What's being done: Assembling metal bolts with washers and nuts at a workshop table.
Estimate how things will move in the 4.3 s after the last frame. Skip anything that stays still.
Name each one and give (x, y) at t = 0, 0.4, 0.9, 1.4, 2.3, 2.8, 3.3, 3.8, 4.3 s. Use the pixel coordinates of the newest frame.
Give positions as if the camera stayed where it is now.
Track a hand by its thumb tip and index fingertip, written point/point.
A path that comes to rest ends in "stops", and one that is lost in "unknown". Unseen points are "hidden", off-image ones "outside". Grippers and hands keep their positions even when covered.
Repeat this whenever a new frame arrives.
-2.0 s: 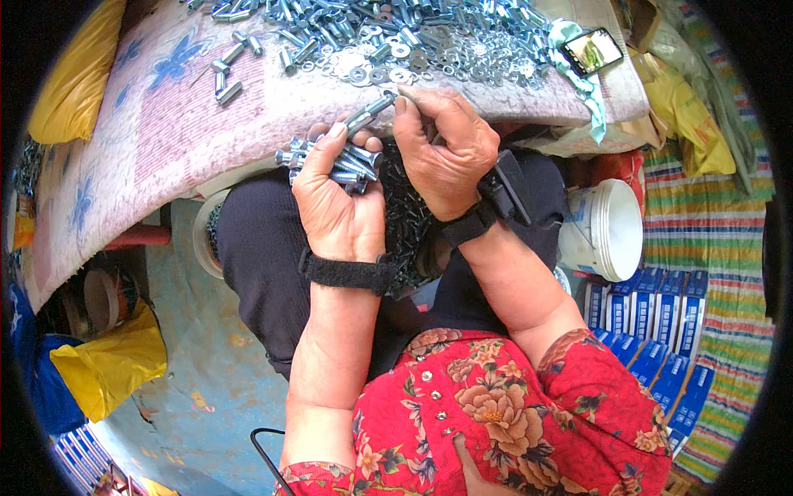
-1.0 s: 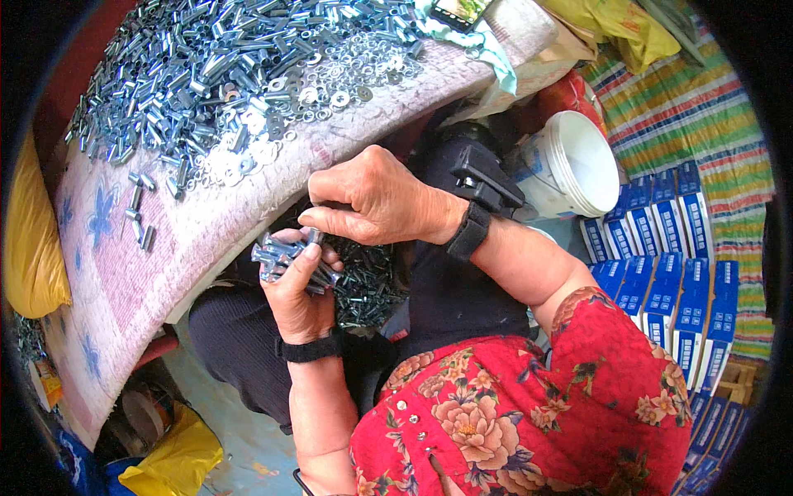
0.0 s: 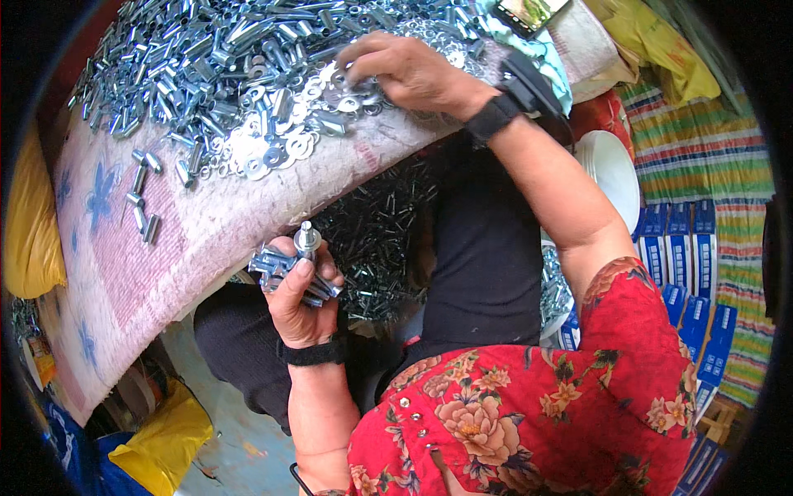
bunch of steel bolts: (289, 273) (286, 272) (284, 272) (285, 280) (277, 288) (282, 293) (263, 299) (290, 287) (278, 280)
steel bolt: (306, 242) (305, 241) (305, 235) (316, 239) (310, 263) (328, 263) (279, 253) (329, 256) hidden
flat washer: (306, 238) (306, 237) (307, 232) (316, 236) (315, 249) (331, 260) (280, 248) hidden hidden
hex nut: hidden hidden hidden (321, 221) (312, 253) (339, 246) (281, 239) (349, 245) hidden
left hand: (304, 265)/(292, 255) (302, 265)/(289, 250) (300, 263)/(289, 247) (308, 268)/(291, 247) (308, 276)/(285, 260) (316, 293)/(293, 270) (272, 284)/(253, 266) (309, 273)/(294, 255) (296, 269)/(281, 245)
right hand: (375, 66)/(345, 72) (318, 72)/(311, 65) (310, 63)/(314, 54) (338, 226)/(318, 210) (297, 257)/(331, 224) (315, 233)/(326, 224) (335, 287)/(308, 263) (343, 255)/(382, 237) (317, 284)/(327, 265)

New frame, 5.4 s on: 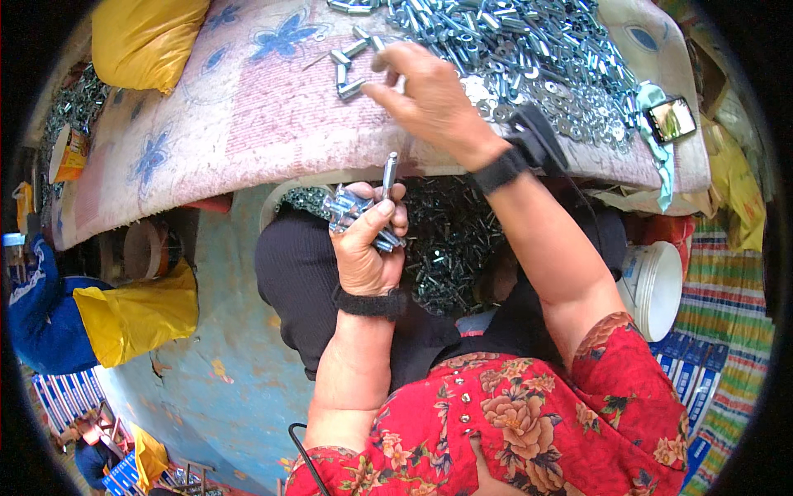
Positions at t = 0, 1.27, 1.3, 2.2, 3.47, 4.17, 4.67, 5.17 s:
bunch of steel bolts: (357, 216) (462, 224) (463, 223) (458, 218) (448, 207) (461, 250) (452, 277) (499, 237)
steel bolt: (389, 177) (485, 217) (486, 217) (480, 210) (486, 208) (510, 234) (496, 278) (522, 245)
metal sleeve: (352, 89) (498, 215) (498, 214) (492, 206) (493, 203) (512, 235) hidden hidden
flat washer: hidden hidden hidden hidden hidden hidden (521, 290) (547, 247)
left hand: (386, 207)/(367, 191) (493, 236)/(488, 216) (493, 235)/(488, 216) (486, 227)/(483, 210) (486, 224)/(479, 206) (506, 258)/(496, 241) (500, 294)/(492, 274) (530, 256)/(519, 235)
right hand: (373, 91)/(383, 82) (547, 149)/(549, 134) (549, 137)/(553, 121) (574, 111)/(578, 100) (552, 125)/(566, 131) (529, 225)/(512, 219) (537, 282)/(514, 270) (554, 246)/(541, 233)

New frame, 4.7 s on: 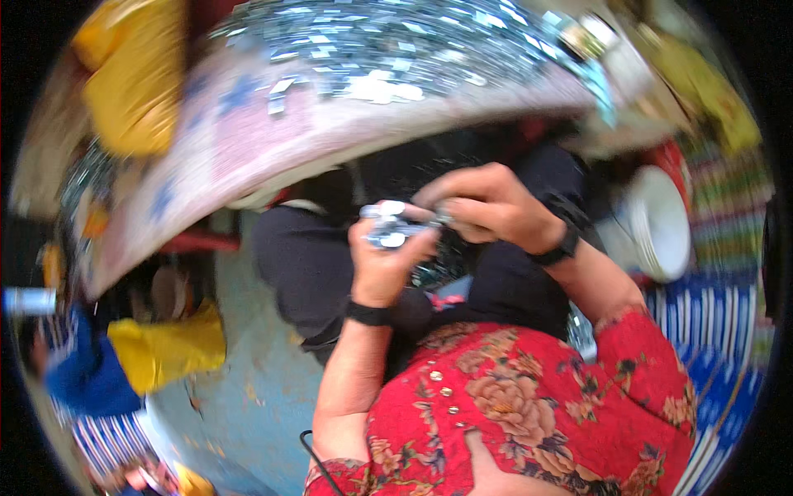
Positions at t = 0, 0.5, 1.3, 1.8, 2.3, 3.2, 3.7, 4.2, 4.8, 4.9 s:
bunch of steel bolts: (388, 226) (424, 186) (404, 181) (406, 172) (422, 203) (409, 201) (410, 208) (410, 209) (372, 191) (366, 191)
steel bolt: (432, 222) (455, 192) (434, 181) (443, 160) (466, 194) (439, 182) (461, 219) hidden hidden hidden
steel bolt: hidden hidden hidden hidden hidden hidden hidden (432, 209) (408, 176) (399, 177)
metal sleeve: hidden hidden (431, 177) (439, 163) (439, 171) (439, 186) hidden hidden hidden hidden
flat washer: (442, 218) (465, 181) (435, 173) (442, 159) (467, 194) (440, 182) hidden hidden hidden hidden
hex nut: hidden hidden hidden (447, 144) (473, 188) (448, 175) hidden hidden hidden hidden
left hand: (436, 233)/(425, 218) (456, 195)/(447, 183) (427, 179)/(427, 173) (437, 166)/(434, 162) (459, 198)/(449, 199) (434, 191)/(428, 187) (383, 173)/(427, 179) (422, 199)/(421, 189) (397, 180)/(391, 176) (391, 184)/(385, 178)
right hand: (454, 207)/(431, 203) (470, 177)/(457, 171) (483, 80)/(483, 70) (460, 154)/(449, 137) (488, 191)/(478, 178) (459, 186)/(446, 163) (473, 179)/(481, 173) (435, 189)/(441, 184) (416, 189)/(400, 163) (405, 190)/(380, 161)

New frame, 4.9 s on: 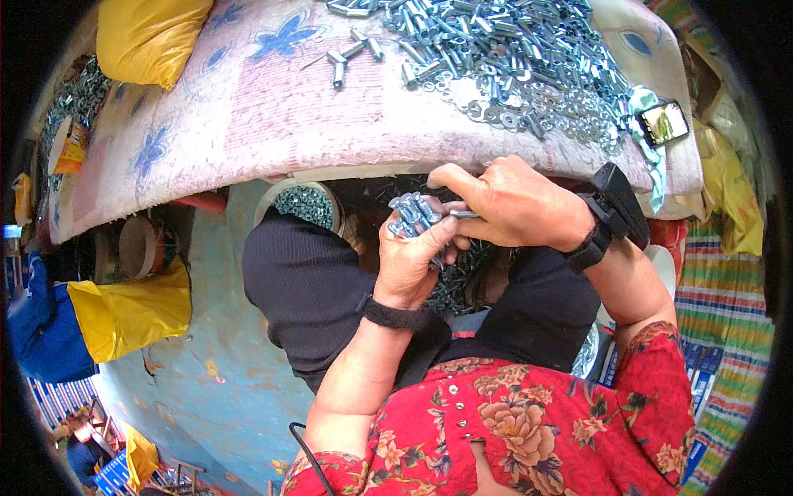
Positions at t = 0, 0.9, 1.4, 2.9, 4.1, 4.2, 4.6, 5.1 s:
bunch of steel bolts: (415, 218) (387, 219) (456, 221) (439, 223) stops
steel bolt: (460, 213) (431, 193) (509, 209) (458, 211) (464, 214) stops
metal sleeve: hidden (486, 153) (544, 207) (457, 208) (464, 212) stops
left hand: (450, 221)/(440, 207) (406, 209)/(400, 192) (483, 217)/(470, 203) (460, 223)/(461, 213) stops
right hand: (460, 229)/(444, 188) (494, 155)/(487, 139) (551, 215)/(559, 176) (557, 103)/(557, 99) (530, 100)/(533, 95) (532, 99)/(533, 92) (542, 99)/(540, 95) (532, 126)/(534, 124)

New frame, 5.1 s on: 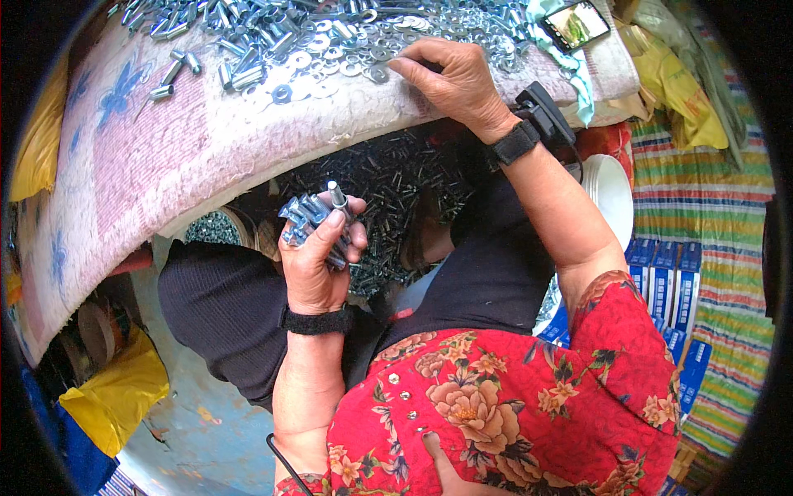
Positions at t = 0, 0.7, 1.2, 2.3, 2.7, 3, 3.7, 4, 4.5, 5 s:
bunch of steel bolts: (311, 223) (314, 226) (316, 223) (337, 205) (357, 207) (354, 208) (334, 216) stops
steel bolt: (338, 198) (343, 201) (346, 197) (366, 189) (385, 194) (383, 195) (353, 195) stops
flat washer: hidden (399, 85) (397, 78) (359, 170) (376, 179) (388, 185) (355, 194) stops
left hand: (337, 216)/(336, 198) (341, 217)/(339, 199) (343, 216)/(341, 197) (367, 195)/(367, 185) (386, 200)/(384, 194) (385, 201)/(380, 193) (354, 206)/(353, 194) (359, 212)/(357, 201) (350, 212)/(349, 202) (352, 210)/(350, 198)
right hand: (395, 68)/(398, 64) (405, 90)/(399, 80) (401, 82)/(401, 74) (374, 164)/(373, 158) (392, 183)/(388, 171) (392, 190)/(395, 182) (451, 49)/(481, 29) (345, 58)/(368, 19) (467, 25)/(448, 8) (471, 30)/(467, 19)

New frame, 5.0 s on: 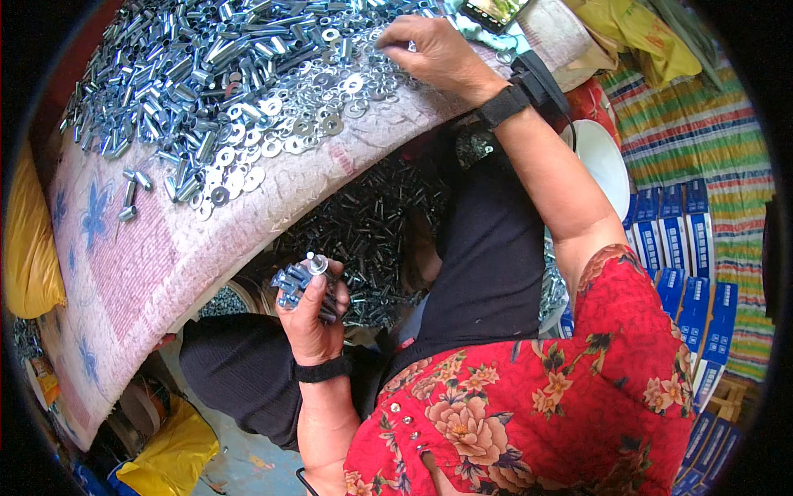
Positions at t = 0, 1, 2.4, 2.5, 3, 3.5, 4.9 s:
bunch of steel bolts: (301, 286) (301, 289) (292, 315) (295, 310) (289, 297) (265, 324) (308, 293)
steel bolt: (316, 265) (326, 271) (314, 287) (321, 291) hidden hidden hidden
steel bolt: hidden hidden hidden hidden hidden (276, 290) (347, 259)
flat washer: (317, 264) (329, 264) (314, 287) (322, 286) hidden hidden hidden
hex nut: hidden (321, 265) (312, 281) (320, 289) hidden hidden hidden
left hand: (318, 277)/(317, 263) (329, 277)/(324, 262) (317, 304)/(312, 287) (326, 304)/(321, 287) (327, 298)/(308, 267) (284, 314)/(282, 296) (350, 284)/(344, 266)
right hand: (387, 50)/(380, 40) (342, 262)/(321, 255) (342, 298)/(308, 287) (330, 302)/(318, 283) (300, 284)/(306, 273) (224, 221)/(226, 208) (380, 188)/(351, 171)

